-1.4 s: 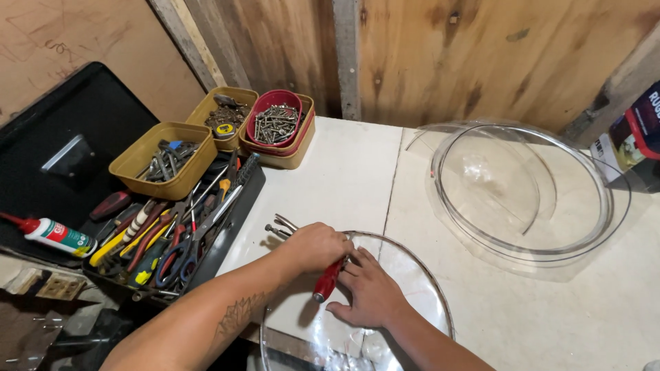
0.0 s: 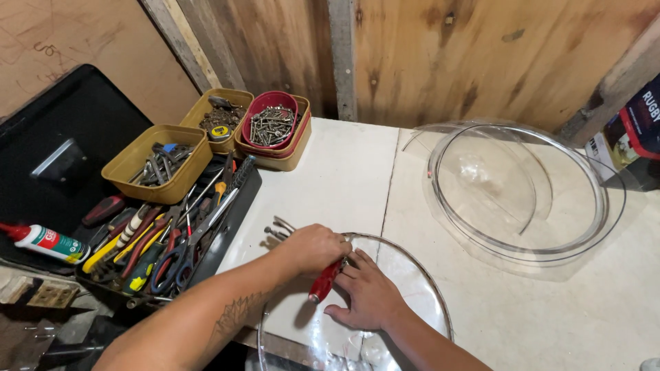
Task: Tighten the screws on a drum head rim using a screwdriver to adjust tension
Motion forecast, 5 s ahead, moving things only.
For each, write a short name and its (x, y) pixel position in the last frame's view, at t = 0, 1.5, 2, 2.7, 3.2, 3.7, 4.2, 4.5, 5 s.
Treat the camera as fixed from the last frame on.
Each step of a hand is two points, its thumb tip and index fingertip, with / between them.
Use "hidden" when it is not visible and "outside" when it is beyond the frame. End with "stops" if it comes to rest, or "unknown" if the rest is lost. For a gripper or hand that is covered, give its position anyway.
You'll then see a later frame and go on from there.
red-handled screwdriver clamped in locking pliers: (326, 278) (319, 299) (315, 295) (312, 290) (320, 286) (322, 291) stops
clear drum head with metal rim: (355, 319) (361, 337) stops
left hand: (338, 258)/(338, 255) (323, 272)/(328, 269) (327, 269)/(329, 267) (325, 266)/(326, 265) (322, 271)/(322, 268) (327, 271)/(325, 268) (330, 280)/(328, 266) (327, 272)/(328, 267) (333, 277)/(329, 267)

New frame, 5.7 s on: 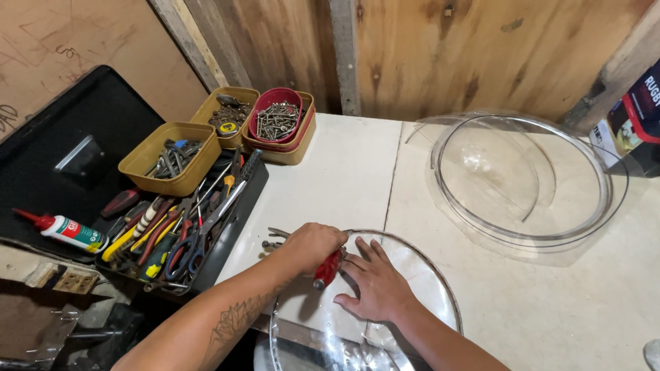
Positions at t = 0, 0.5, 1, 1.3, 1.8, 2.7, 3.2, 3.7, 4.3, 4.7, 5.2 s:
red-handled screwdriver clamped in locking pliers: (328, 267) (331, 275) (328, 273) (329, 274) (326, 266) (330, 265) (329, 265) (325, 273) (324, 280) (326, 271) (325, 269)

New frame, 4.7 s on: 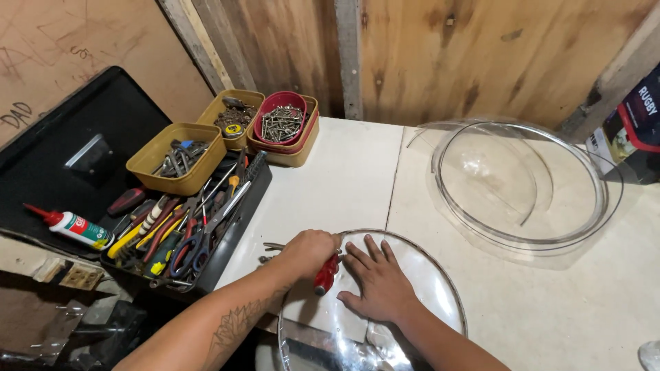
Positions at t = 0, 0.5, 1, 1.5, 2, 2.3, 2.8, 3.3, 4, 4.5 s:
red-handled screwdriver clamped in locking pliers: (328, 271) (327, 270) (327, 267) (328, 265) (332, 272) (332, 275) (335, 268) (336, 268) (334, 262) (350, 282)
left hand: (325, 259)/(332, 250) (331, 258)/(334, 249) (329, 256)/(333, 248) (328, 258)/(333, 251) (335, 254)/(338, 250) (340, 252)/(341, 251) (340, 251)/(339, 248) (342, 250)/(341, 247) (342, 251)/(339, 250) (362, 261)/(356, 261)

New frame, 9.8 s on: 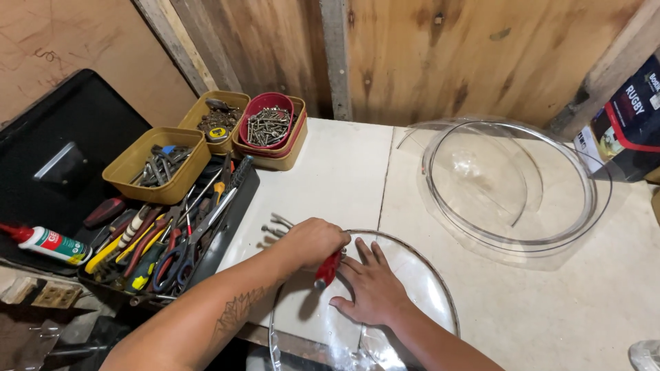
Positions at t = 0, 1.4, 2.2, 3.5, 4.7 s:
red-handled screwdriver clamped in locking pliers: (329, 266) (323, 272) (326, 273) (330, 262) (284, 272)
left hand: (334, 251)/(336, 249) (331, 249)/(333, 249) (333, 251)/(334, 249) (333, 252)/(338, 247) (265, 269)/(260, 248)
right hand: (329, 299)/(332, 263) (331, 300)/(334, 263) (330, 301)/(335, 266) (330, 300)/(334, 265) (347, 281)/(355, 253)

